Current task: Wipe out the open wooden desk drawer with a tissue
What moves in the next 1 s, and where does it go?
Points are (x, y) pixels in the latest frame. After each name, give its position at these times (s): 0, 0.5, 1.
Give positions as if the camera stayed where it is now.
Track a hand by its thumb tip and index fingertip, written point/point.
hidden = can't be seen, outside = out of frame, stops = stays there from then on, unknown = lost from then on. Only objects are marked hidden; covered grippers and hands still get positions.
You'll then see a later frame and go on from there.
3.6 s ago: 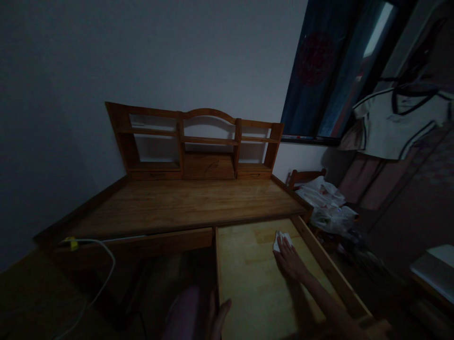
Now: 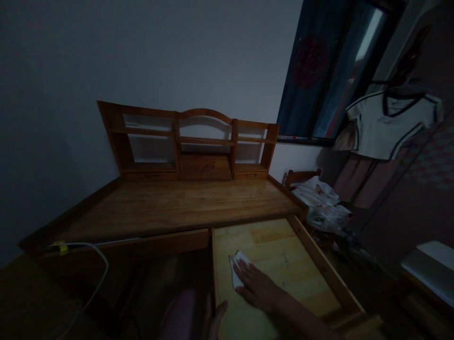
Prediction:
white tissue: (239, 268) (268, 263) (287, 258)
right hand: (241, 291)/(235, 267) (269, 282)/(264, 259) (284, 275)/(284, 254)

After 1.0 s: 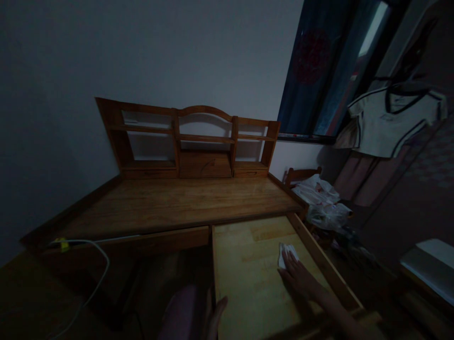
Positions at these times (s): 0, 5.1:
white tissue: (287, 255) (254, 288)
left hand: (223, 295)/(222, 288) (257, 314)/(264, 299)
right hand: (284, 271)/(284, 251) outside

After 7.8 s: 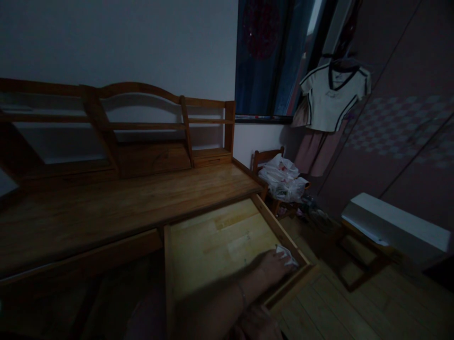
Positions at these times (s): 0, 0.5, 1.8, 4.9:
white tissue: (286, 256) (273, 251) (284, 262) hidden
left hand: (286, 271)/(293, 268) (270, 266)/(274, 258) (282, 278)/(293, 278) unknown
right hand: (238, 325)/(235, 324) (240, 327)/(238, 327) (238, 327)/(237, 331) (240, 335)/(235, 337)

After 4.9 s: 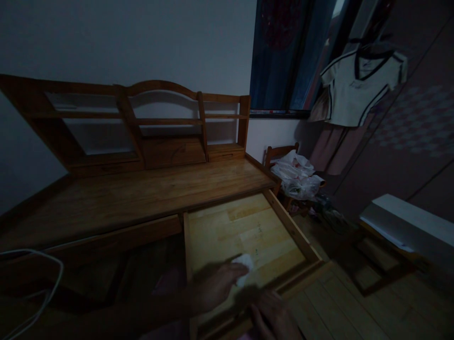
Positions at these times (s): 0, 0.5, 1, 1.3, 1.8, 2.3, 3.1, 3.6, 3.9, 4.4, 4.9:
white tissue: hidden (233, 260) (234, 277) (227, 242) (235, 256) (264, 275) (288, 237) (302, 256) (294, 259) (255, 217) (251, 217)

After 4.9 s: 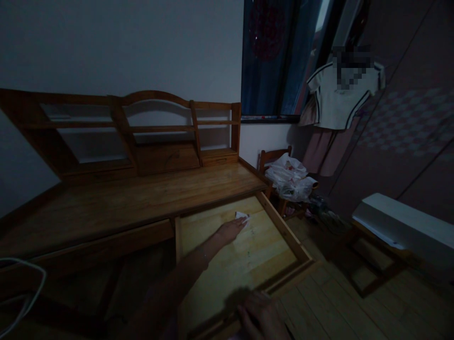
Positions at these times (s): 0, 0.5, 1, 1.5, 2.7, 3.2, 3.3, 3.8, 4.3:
white tissue: (242, 218) (275, 263) (256, 214) (229, 211) hidden hidden hidden (210, 309) (212, 257)
left hand: (237, 231)/(249, 223) (261, 274)/(278, 275) (247, 225)/(261, 219) (222, 222)/(235, 214) unknown

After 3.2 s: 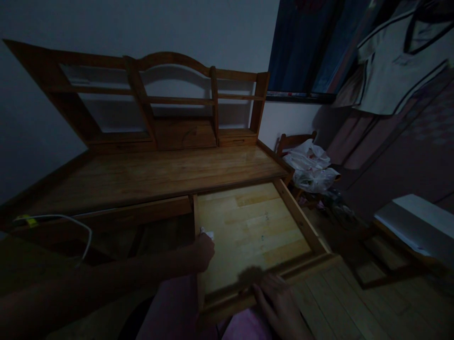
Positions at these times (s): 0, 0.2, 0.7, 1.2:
white tissue: hidden hidden (228, 283) (231, 238)

